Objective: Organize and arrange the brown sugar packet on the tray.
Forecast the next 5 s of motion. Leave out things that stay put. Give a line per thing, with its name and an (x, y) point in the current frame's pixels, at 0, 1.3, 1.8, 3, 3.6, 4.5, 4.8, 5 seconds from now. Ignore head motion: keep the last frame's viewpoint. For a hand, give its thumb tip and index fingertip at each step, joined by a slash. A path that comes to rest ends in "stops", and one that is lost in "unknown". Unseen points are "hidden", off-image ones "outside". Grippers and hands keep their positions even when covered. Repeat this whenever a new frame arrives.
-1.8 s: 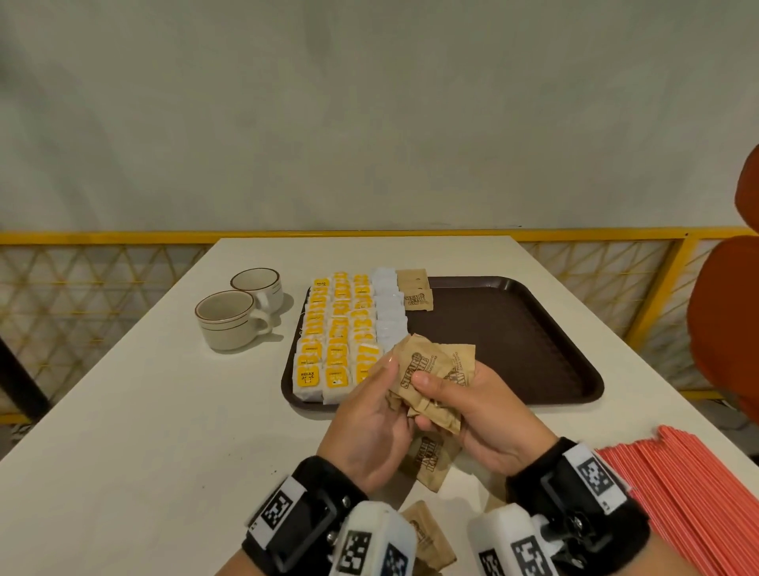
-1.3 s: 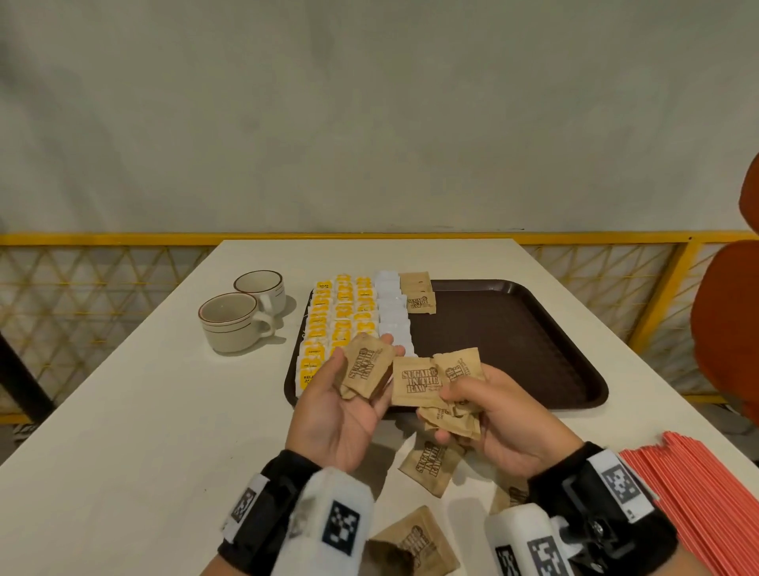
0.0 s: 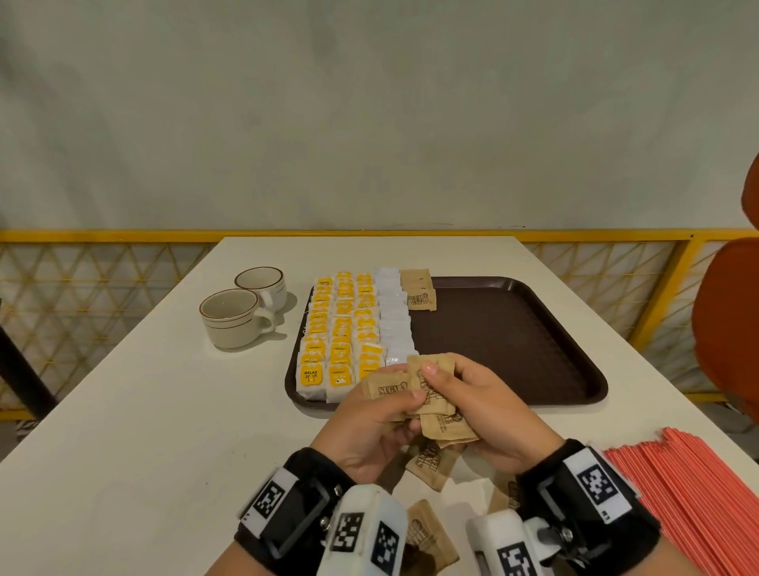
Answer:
first bunch of brown sugar packets: (421, 392) (395, 404) (428, 409) (397, 396) (402, 404) (402, 397) (396, 395) (386, 396)
left hand: (427, 394)/(425, 368) (387, 373)/(398, 360) (396, 357)/(459, 393) (376, 346)/(416, 360) (386, 352)/(423, 367) (376, 349)/(433, 360) (371, 344)/(428, 351) (364, 338)/(411, 338)
right hand: (423, 365)/(410, 370) (411, 402)/(415, 401) (428, 383)/(426, 379) (440, 381)/(429, 342) (437, 361)/(421, 320) (392, 439)/(370, 374) (368, 445)/(373, 380) (357, 430)/(377, 381)

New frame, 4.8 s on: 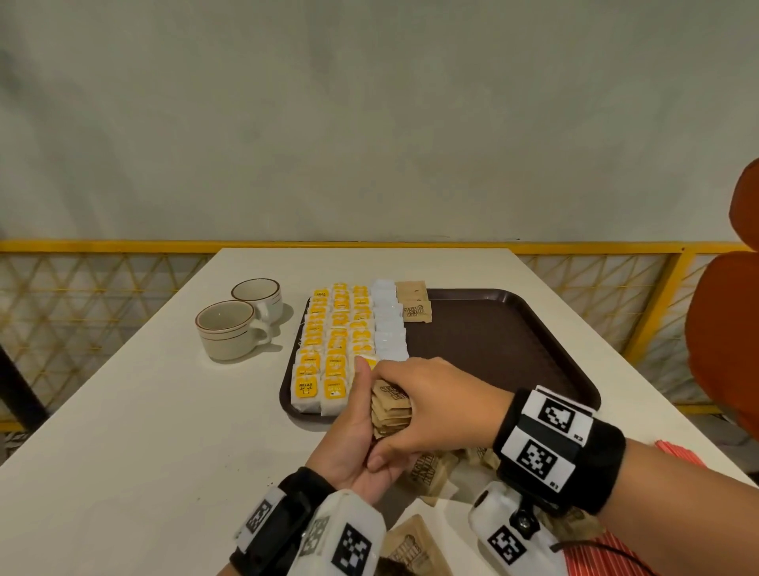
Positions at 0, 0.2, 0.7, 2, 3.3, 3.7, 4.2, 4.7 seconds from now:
first bunch of brown sugar packets: (390, 409) (380, 409) (366, 387) (424, 310) (422, 332) (422, 331) (425, 337) (426, 337)
left hand: (365, 358)/(422, 364) (358, 351)/(405, 351) (374, 366)/(372, 334) (412, 296)/(413, 296) (410, 294)/(412, 295) (412, 314)/(411, 312) (411, 315)/(411, 317) (413, 327)/(414, 323)
right hand: (362, 459)/(367, 393) (351, 444)/(372, 395) (405, 356)/(404, 332) (422, 312)/(426, 309) (427, 331)/(441, 320) (429, 341)/(433, 320) (432, 353)/(429, 329) (433, 353)/(432, 326)

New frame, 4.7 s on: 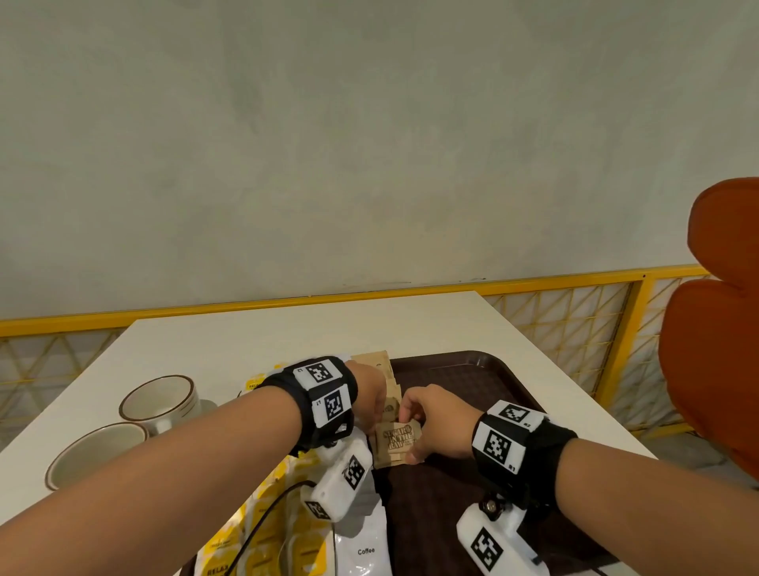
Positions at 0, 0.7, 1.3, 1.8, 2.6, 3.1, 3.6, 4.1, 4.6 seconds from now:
left hand: (377, 425)/(377, 414) (371, 406)/(362, 399) (363, 401)/(358, 401) (348, 380)/(343, 380) (363, 381)/(366, 381) (356, 383)/(350, 380) (361, 379)/(352, 370) (362, 390)/(354, 381) (376, 411)/(371, 404)
right hand: (405, 462)/(401, 423) (403, 462)/(418, 433) (403, 452)/(393, 433) (407, 416)/(394, 396) (402, 418)/(386, 395) (407, 410)/(390, 399) (411, 421)/(396, 406) (409, 422)/(393, 405) (395, 459)/(409, 415)

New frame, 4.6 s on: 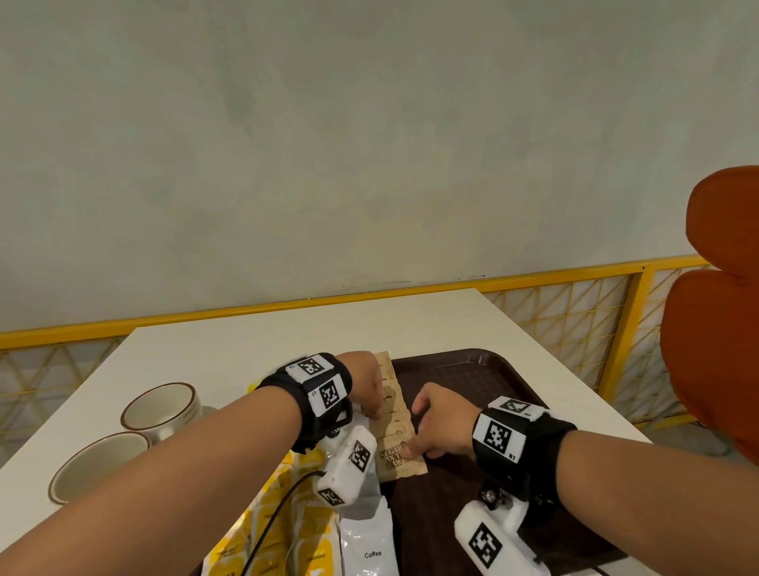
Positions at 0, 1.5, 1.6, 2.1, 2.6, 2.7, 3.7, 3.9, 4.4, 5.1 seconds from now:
left hand: (379, 412)/(374, 405) (365, 397)/(356, 394) (363, 395)/(356, 396) (362, 379)/(353, 378) (353, 382)/(345, 383) (357, 383)/(348, 383) outside outside outside outside
right hand: (399, 460)/(412, 415) (396, 472)/(400, 424) (395, 470)/(400, 425) (393, 465)/(395, 398) (389, 423)/(383, 408) (393, 414)/(386, 407) outside outside outside outside

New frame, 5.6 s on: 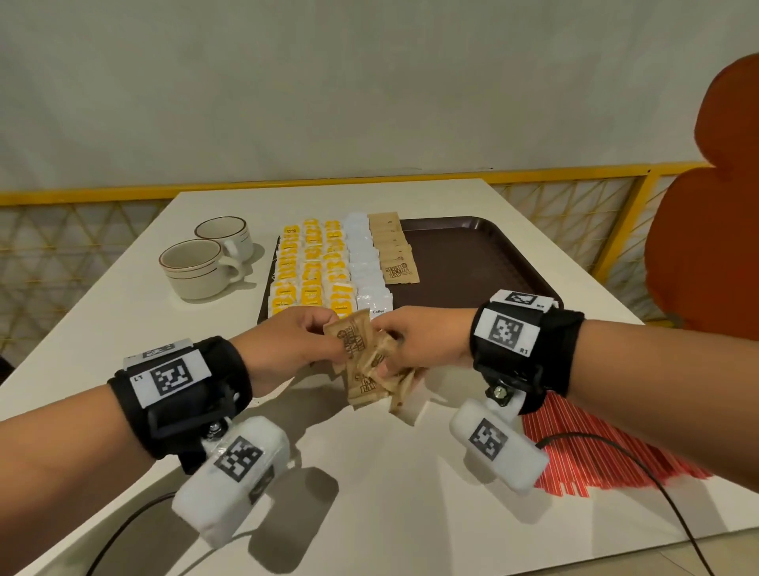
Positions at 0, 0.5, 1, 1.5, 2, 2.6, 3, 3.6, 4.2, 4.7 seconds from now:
second bunch of brown sugar packets: (371, 360) (382, 321) (388, 353) (413, 329) (397, 324) (407, 324) (395, 326) (397, 321) (398, 332) (403, 328)
single brown sugar packet: hidden hidden (370, 391) (391, 407) stops
left hand: (351, 363)/(345, 349) (375, 318)/(379, 303) (378, 341)/(379, 320) (362, 332)/(355, 304) (357, 313)/(364, 310) (350, 316)/(359, 305) (351, 315)/(341, 319) (358, 313)/(360, 309) (357, 308)/(386, 323) (373, 335)/(386, 337)
right hand: (377, 371)/(369, 358) (396, 321)/(369, 312) (376, 316)/(360, 316) (407, 297)/(395, 294) (376, 304)/(360, 298) (387, 314)/(367, 300) (388, 331)/(368, 317) (396, 315)/(371, 295) (398, 318)/(383, 308) (408, 317)/(399, 305)

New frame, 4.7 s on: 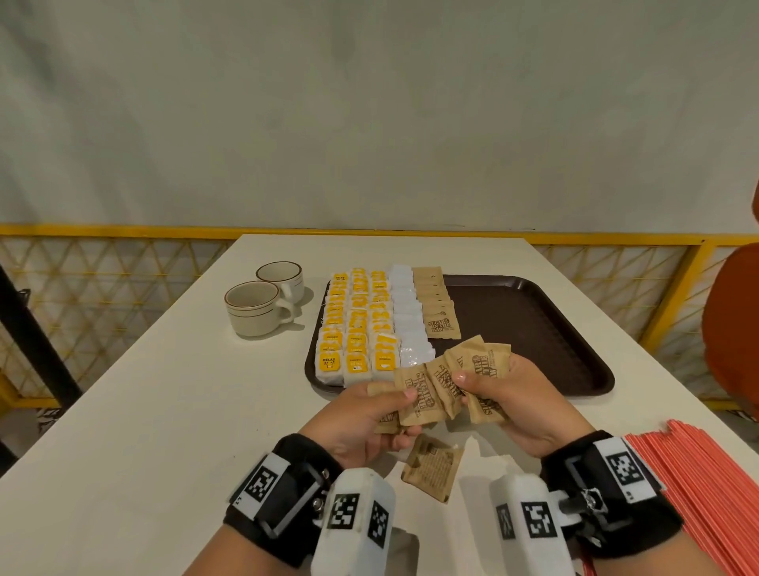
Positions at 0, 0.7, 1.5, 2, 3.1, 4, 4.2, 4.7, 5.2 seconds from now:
second bunch of brown sugar packets: (444, 385) (427, 399) (424, 399) (418, 390) (424, 389) (410, 388) (407, 398) (397, 403) (392, 390)
left hand: (418, 390)/(430, 394) (393, 348)/(455, 386) (417, 373)/(435, 377) (417, 379)/(417, 366) (407, 367)/(419, 354) (398, 350)/(425, 362) (400, 353)/(435, 361) (371, 338)/(424, 362) (365, 333)/(421, 346)
right hand: (454, 376)/(444, 363) (420, 378)/(408, 363) (435, 397)/(420, 370) (428, 405)/(423, 383) (459, 381)/(449, 366) (433, 367)/(434, 353) (419, 372)/(415, 361) (394, 425)/(367, 365) (364, 432)/(390, 388)

